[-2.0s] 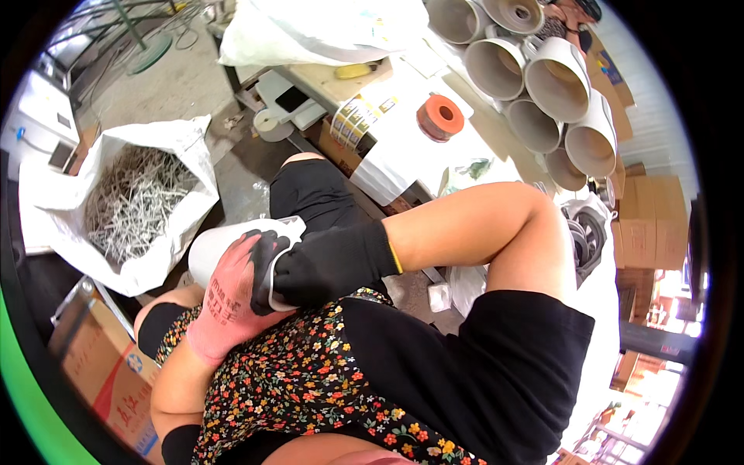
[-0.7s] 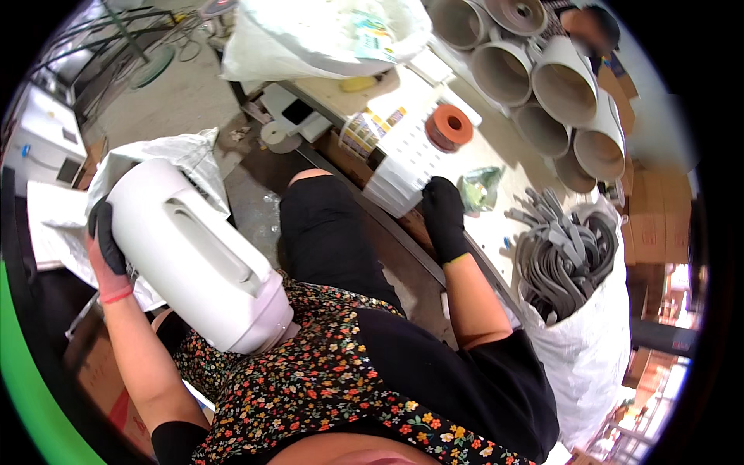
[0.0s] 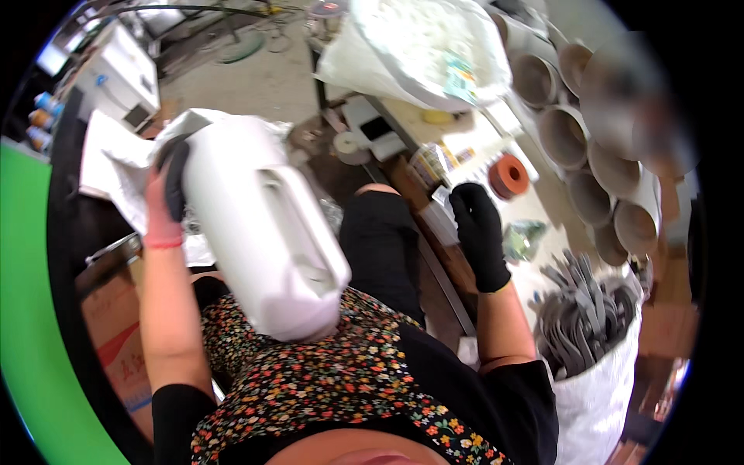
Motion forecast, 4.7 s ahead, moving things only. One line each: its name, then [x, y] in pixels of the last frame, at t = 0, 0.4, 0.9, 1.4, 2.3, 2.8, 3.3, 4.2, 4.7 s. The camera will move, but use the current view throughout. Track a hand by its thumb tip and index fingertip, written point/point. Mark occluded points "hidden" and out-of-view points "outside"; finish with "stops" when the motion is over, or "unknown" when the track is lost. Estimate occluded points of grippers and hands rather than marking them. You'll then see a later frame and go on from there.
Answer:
white plastic thermos shell: [265, 227] [281, 221] [286, 158] [277, 225] [295, 228] [263, 224] [228, 221] [270, 285] [247, 278]
gray U-shaped plastic handle: hidden hidden hidden hidden hidden [576, 262] [365, 219] [254, 121] [258, 98]
left hand: [181, 153]/[186, 137] [204, 123]/[213, 113] [190, 166]/[196, 150] [213, 115]/[245, 108] [244, 133]/[257, 113] [177, 148]/[190, 131] [165, 232]/[152, 210] [231, 366]/[226, 316] [187, 288]/[187, 297]
right hand: [452, 199]/[452, 192] [316, 154]/[312, 101] [336, 153]/[313, 137] [570, 212]/[570, 204] [531, 320]/[536, 312] [549, 301]/[555, 286] [398, 265]/[403, 245] [303, 198]/[285, 196] [299, 148]/[289, 158]

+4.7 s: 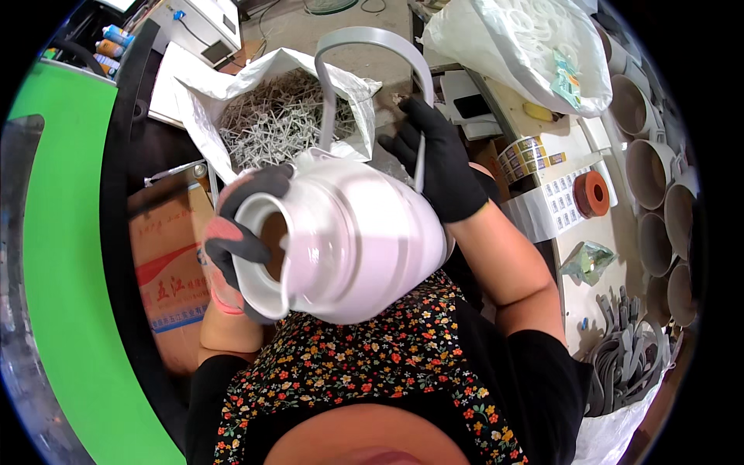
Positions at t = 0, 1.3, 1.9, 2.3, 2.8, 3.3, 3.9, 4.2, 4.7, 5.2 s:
white plastic thermos shell: [343, 238] [349, 209] [347, 206] [337, 206] [328, 218] [344, 217] [357, 204] [351, 201] [359, 200] [361, 197]
gray U-shaped plastic handle: [372, 36] [212, 123] [228, 148] [231, 163] [228, 183] [247, 178] [273, 166] [264, 154] [274, 154] [278, 153]
left hand: [266, 241]/[262, 249] [244, 235]/[231, 167] [252, 214]/[241, 154] [251, 225]/[242, 169] [245, 234]/[239, 186] [264, 248]/[255, 196] [282, 229]/[277, 184] [272, 221]/[267, 172] [280, 214]/[273, 170] [284, 218]/[279, 173]
right hand: [416, 101]/[400, 109] [549, 191]/[555, 182] [554, 154]/[561, 151] [556, 155]/[561, 153] [558, 155]/[565, 150] [558, 150]/[568, 153] [558, 160]/[565, 155] [582, 189]/[593, 177] [556, 160]/[566, 153] [560, 157]/[565, 155]

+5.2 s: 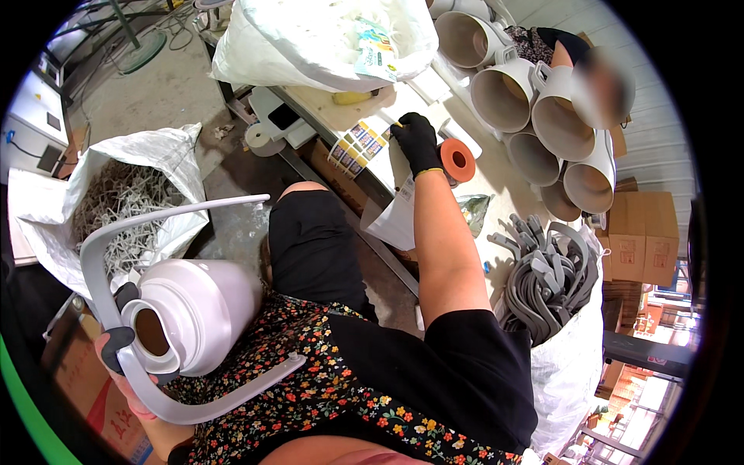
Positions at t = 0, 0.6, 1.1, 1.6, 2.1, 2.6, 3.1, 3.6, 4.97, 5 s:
white plastic thermos shell: [195, 312] [190, 332] [170, 292] [190, 306] [187, 323] [188, 308] [187, 339] [195, 306] [179, 341] [176, 345]
gray U-shaped plastic handle: [110, 316] [104, 346] [37, 192] [51, 198] [49, 239] [53, 214] [48, 193] [153, 91] [108, 112] [101, 128]
gold and blue brand sticker: [395, 126] [358, 170] [283, 267] [185, 311] [182, 312] [182, 312] [196, 311] [209, 310] hidden hidden
left hand: [148, 374]/[123, 330] [137, 385]/[118, 348] [47, 224]/[70, 193] [72, 228]/[89, 197] [70, 243]/[95, 220] [79, 231]/[90, 201] [87, 245]/[92, 208] [74, 235]/[73, 159] [161, 393]/[104, 363] [162, 395]/[109, 366]
right hand: [395, 128]/[400, 122] [396, 126]/[401, 123] [298, 249]/[301, 237] [206, 295]/[204, 279] [202, 295]/[203, 279] [194, 305]/[202, 284] [164, 343]/[98, 324] [211, 118]/[214, 80] [242, 148]/[210, 191] [222, 156]/[196, 200]

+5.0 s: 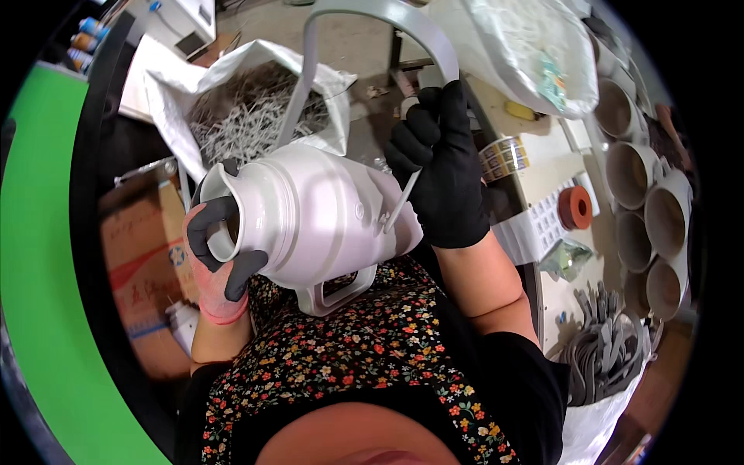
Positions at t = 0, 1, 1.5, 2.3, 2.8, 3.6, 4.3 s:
white plastic thermos shell: [312, 219] [330, 215] [360, 236] [287, 218] hidden hidden hidden
gray U-shaped plastic handle: [378, 9] [291, 30] [294, 63] [239, 69] hidden hidden hidden
green popsicle in wrapper: [566, 259] [566, 259] [566, 259] [566, 259] [566, 259] [566, 259] [547, 268]
left hand: [260, 259]/[221, 203] [195, 205]/[164, 143] [288, 190]/[295, 163] [259, 167]/[289, 159] [294, 187]/[320, 187] [338, 186]/[356, 187] [514, 297]/[515, 282]
right hand: [463, 86]/[427, 103] [387, 103]/[359, 85] [425, 127]/[380, 130] [441, 181]/[422, 173] [670, 130]/[659, 105] [598, 267]/[605, 245] [566, 266]/[569, 253]

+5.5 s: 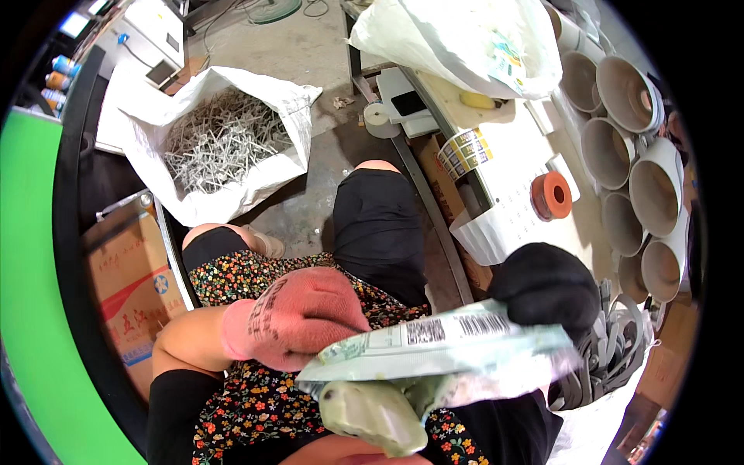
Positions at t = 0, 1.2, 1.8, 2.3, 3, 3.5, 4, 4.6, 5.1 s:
green popsicle in wrapper: [430, 372] [288, 363] [246, 331] [203, 317] [258, 269] [244, 288] [233, 290] [265, 333] [264, 353]
left hand: [341, 364]/[361, 345] [273, 357]/[286, 351] [241, 346]/[254, 344] [228, 347]/[240, 340] [252, 294]/[251, 272] [251, 303]/[252, 280] [240, 311]/[244, 271] [264, 337]/[270, 313] [269, 342]/[268, 317]
right hand: [517, 296]/[509, 249] [456, 277]/[449, 246] [446, 263]/[441, 238] [389, 262]/[385, 237] [351, 217]/[345, 206] [348, 229]/[344, 211] [348, 243]/[338, 225] [309, 332]/[289, 280] [323, 319]/[307, 289]

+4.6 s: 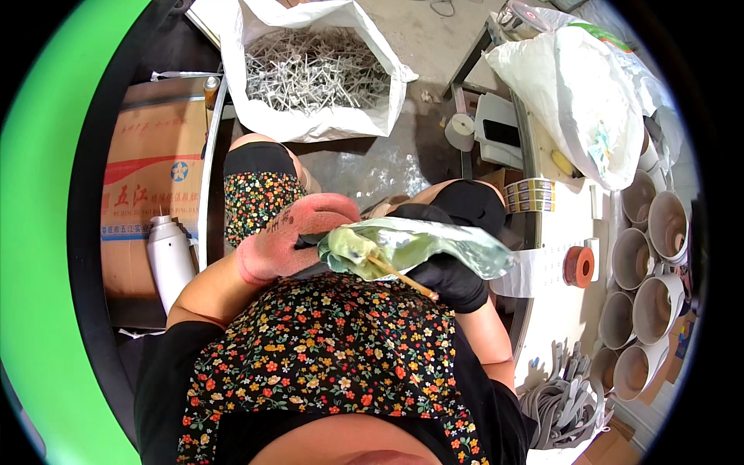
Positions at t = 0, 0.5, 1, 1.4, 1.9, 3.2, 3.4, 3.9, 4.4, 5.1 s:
green popsicle in wrapper: [401, 250] [409, 258] [415, 257] [373, 264] [366, 262] [330, 209] [332, 213] [354, 237] [380, 268] [412, 276]
left hand: [341, 261]/[358, 239] [346, 268]/[364, 241] [357, 271]/[369, 239] [313, 262]/[320, 230] [298, 258]/[315, 224] [277, 212]/[270, 179] [280, 215]/[275, 180] [293, 239]/[296, 204] [309, 264]/[323, 230] [340, 284]/[358, 257]
right hand: [408, 273]/[399, 215] [400, 270]/[395, 235] [415, 254]/[406, 236] [390, 268]/[369, 239] [372, 271]/[361, 233] [368, 278]/[370, 235] [377, 282]/[378, 236] [376, 276]/[368, 239] [414, 270]/[382, 245] [398, 289]/[389, 238]

